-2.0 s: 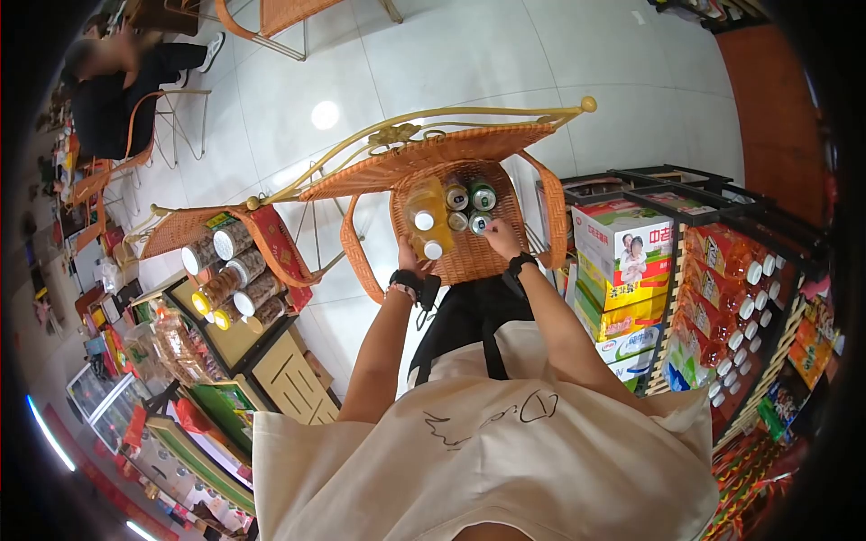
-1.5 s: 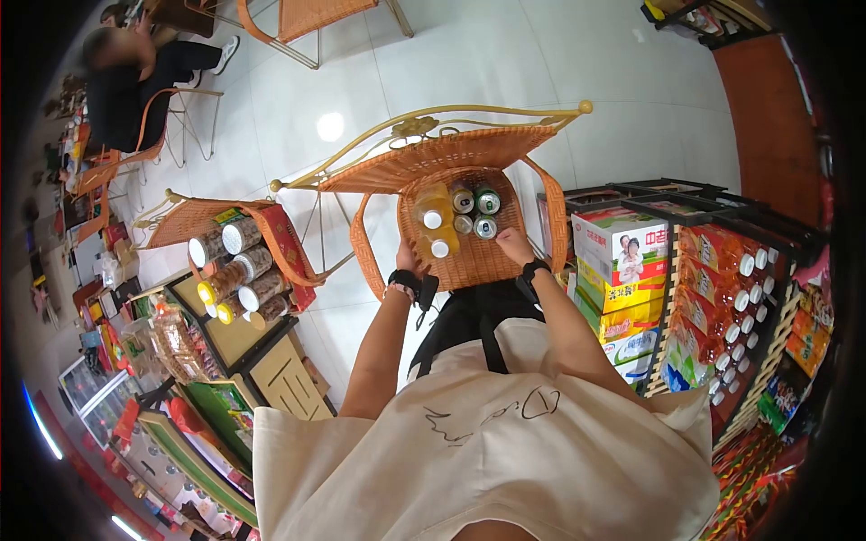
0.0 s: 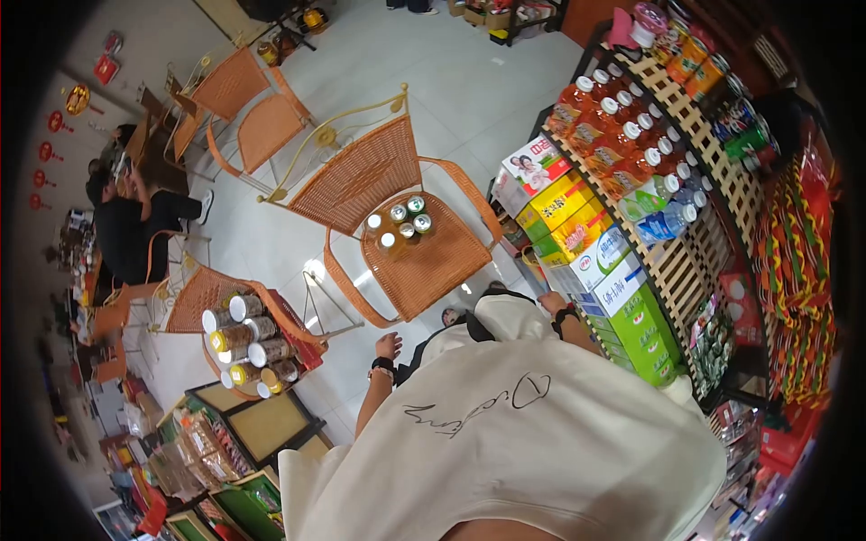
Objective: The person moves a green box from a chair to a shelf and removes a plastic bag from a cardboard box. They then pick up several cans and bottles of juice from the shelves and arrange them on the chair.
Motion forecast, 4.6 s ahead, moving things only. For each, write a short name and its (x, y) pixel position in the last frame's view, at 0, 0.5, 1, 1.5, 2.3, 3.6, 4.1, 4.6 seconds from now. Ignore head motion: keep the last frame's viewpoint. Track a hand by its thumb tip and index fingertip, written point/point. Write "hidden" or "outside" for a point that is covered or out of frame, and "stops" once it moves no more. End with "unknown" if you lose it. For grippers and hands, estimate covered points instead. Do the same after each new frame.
blue Pepsi can: (731, 120) (731, 120) (731, 120) (735, 124) (670, 168) (425, 316) (422, 304) (416, 283)
left hand: (392, 333)/(396, 332) (421, 318)/(422, 321) (603, 192)/(601, 193) (746, 135)/(759, 114) (688, 187)/(685, 164) (431, 305)/(423, 305) (432, 303)/(419, 297) (426, 277)/(427, 282)
right hand: (536, 299)/(540, 302) (575, 286)/(576, 284) (599, 308)/(597, 308) (634, 309)/(623, 312) (611, 302)/(606, 305) (440, 328)/(425, 306) (439, 319)/(424, 295) (444, 282)/(437, 276)

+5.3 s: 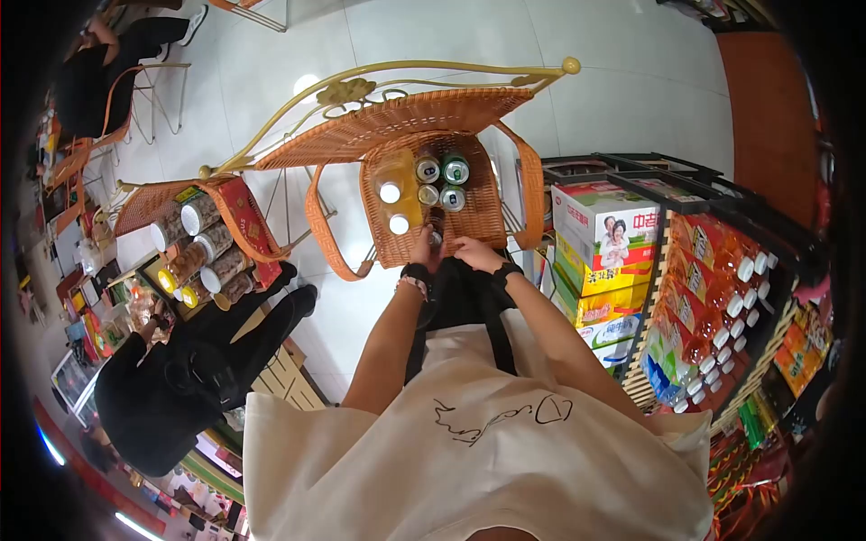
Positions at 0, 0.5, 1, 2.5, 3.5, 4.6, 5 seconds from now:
green 7-Up can: (755, 423) (755, 423) (755, 423) (755, 423) (756, 422) (633, 394) (503, 342)
left hand: (429, 225)/(433, 227) (428, 212)/(431, 211) (435, 222)/(436, 220) (456, 307)/(454, 307) (753, 451)/(761, 437) (626, 422)/(651, 405) (500, 363)/(504, 340)
right hand: (455, 254)/(451, 246) (440, 232)/(441, 228) (446, 229)/(444, 218) (574, 372)/(577, 365) (750, 447)/(757, 440) (635, 428)/(658, 413) (513, 362)/(503, 342)

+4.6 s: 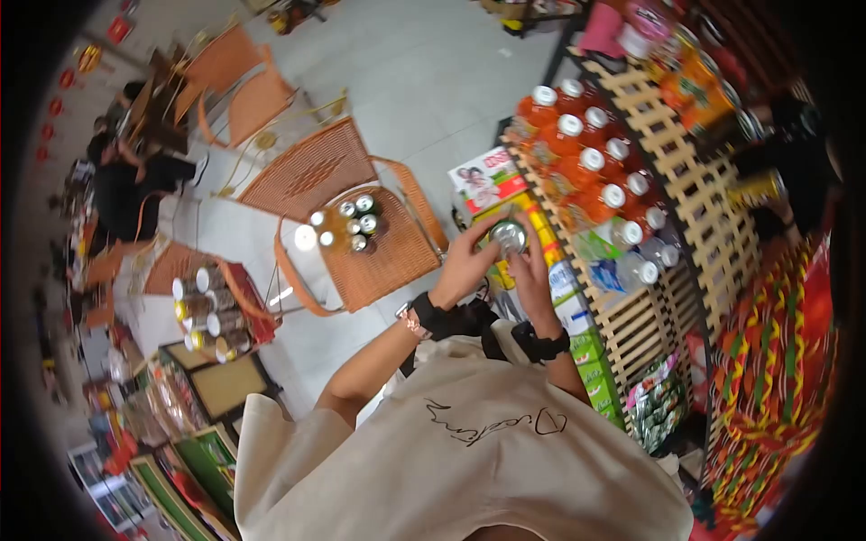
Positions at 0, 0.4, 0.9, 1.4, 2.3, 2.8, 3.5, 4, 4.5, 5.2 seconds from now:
green 7-Up can: (506, 239) (416, 296) (386, 295) (378, 261) (373, 242) stops
black drink can: (724, 133) (724, 133) (724, 133) (724, 133) (724, 133) (724, 133) (724, 133) (726, 138) (714, 152) (397, 268)
left hand: (495, 251)/(506, 219) (407, 303)/(406, 285) (381, 299)/(381, 291) (374, 265)/(375, 258) (369, 251)/(372, 249) (355, 266)/(360, 267) (361, 299)/(366, 296) (517, 162)/(528, 159) (558, 203)/(571, 204) (385, 264)/(398, 264)
right hand: (514, 254)/(520, 220) (416, 296)/(404, 284) (378, 293)/(369, 288) (373, 260)/(366, 248) (376, 240)/(377, 239) (406, 254)/(407, 254) (502, 235)/(503, 228) (741, 123)/(773, 138) (718, 145)/(745, 131) (387, 270)/(385, 241)

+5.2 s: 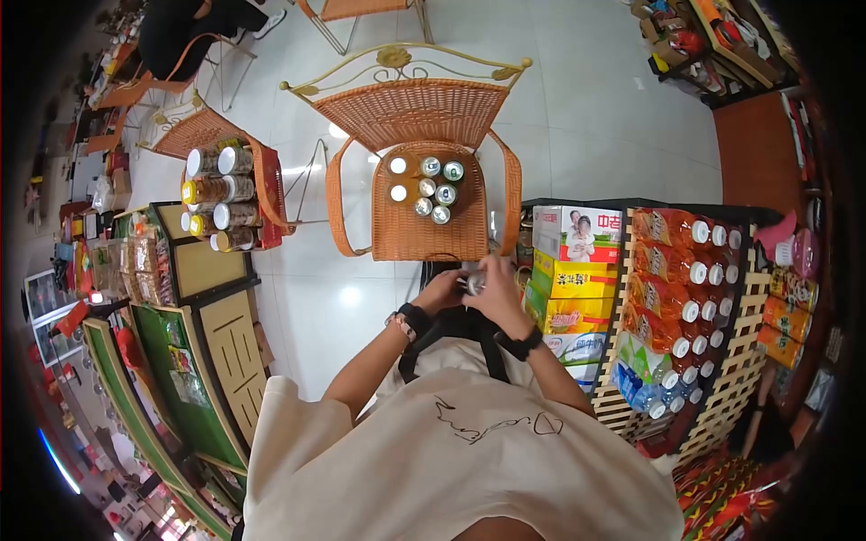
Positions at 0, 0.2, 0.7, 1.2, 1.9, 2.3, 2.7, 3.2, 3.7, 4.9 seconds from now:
black drink can: (471, 283) (433, 273) (418, 240) (419, 228) stops
left hand: (461, 271)/(472, 275) (436, 252)/(450, 259) (412, 231)/(420, 239) (413, 208)/(423, 217) (416, 211)/(420, 217) (422, 216)/(425, 222) (580, 323)/(582, 320) (722, 395)/(724, 385) (607, 362)/(609, 362) (442, 264)/(440, 267)
right hand: (472, 297)/(486, 268) (429, 283)/(436, 255) (415, 248)/(419, 235) (419, 226)/(422, 221) (467, 242)/(468, 240) (509, 268)/(509, 265) (605, 309)/(606, 296) (740, 401)/(752, 385) (610, 372)/(610, 360) (518, 342)/(515, 344)

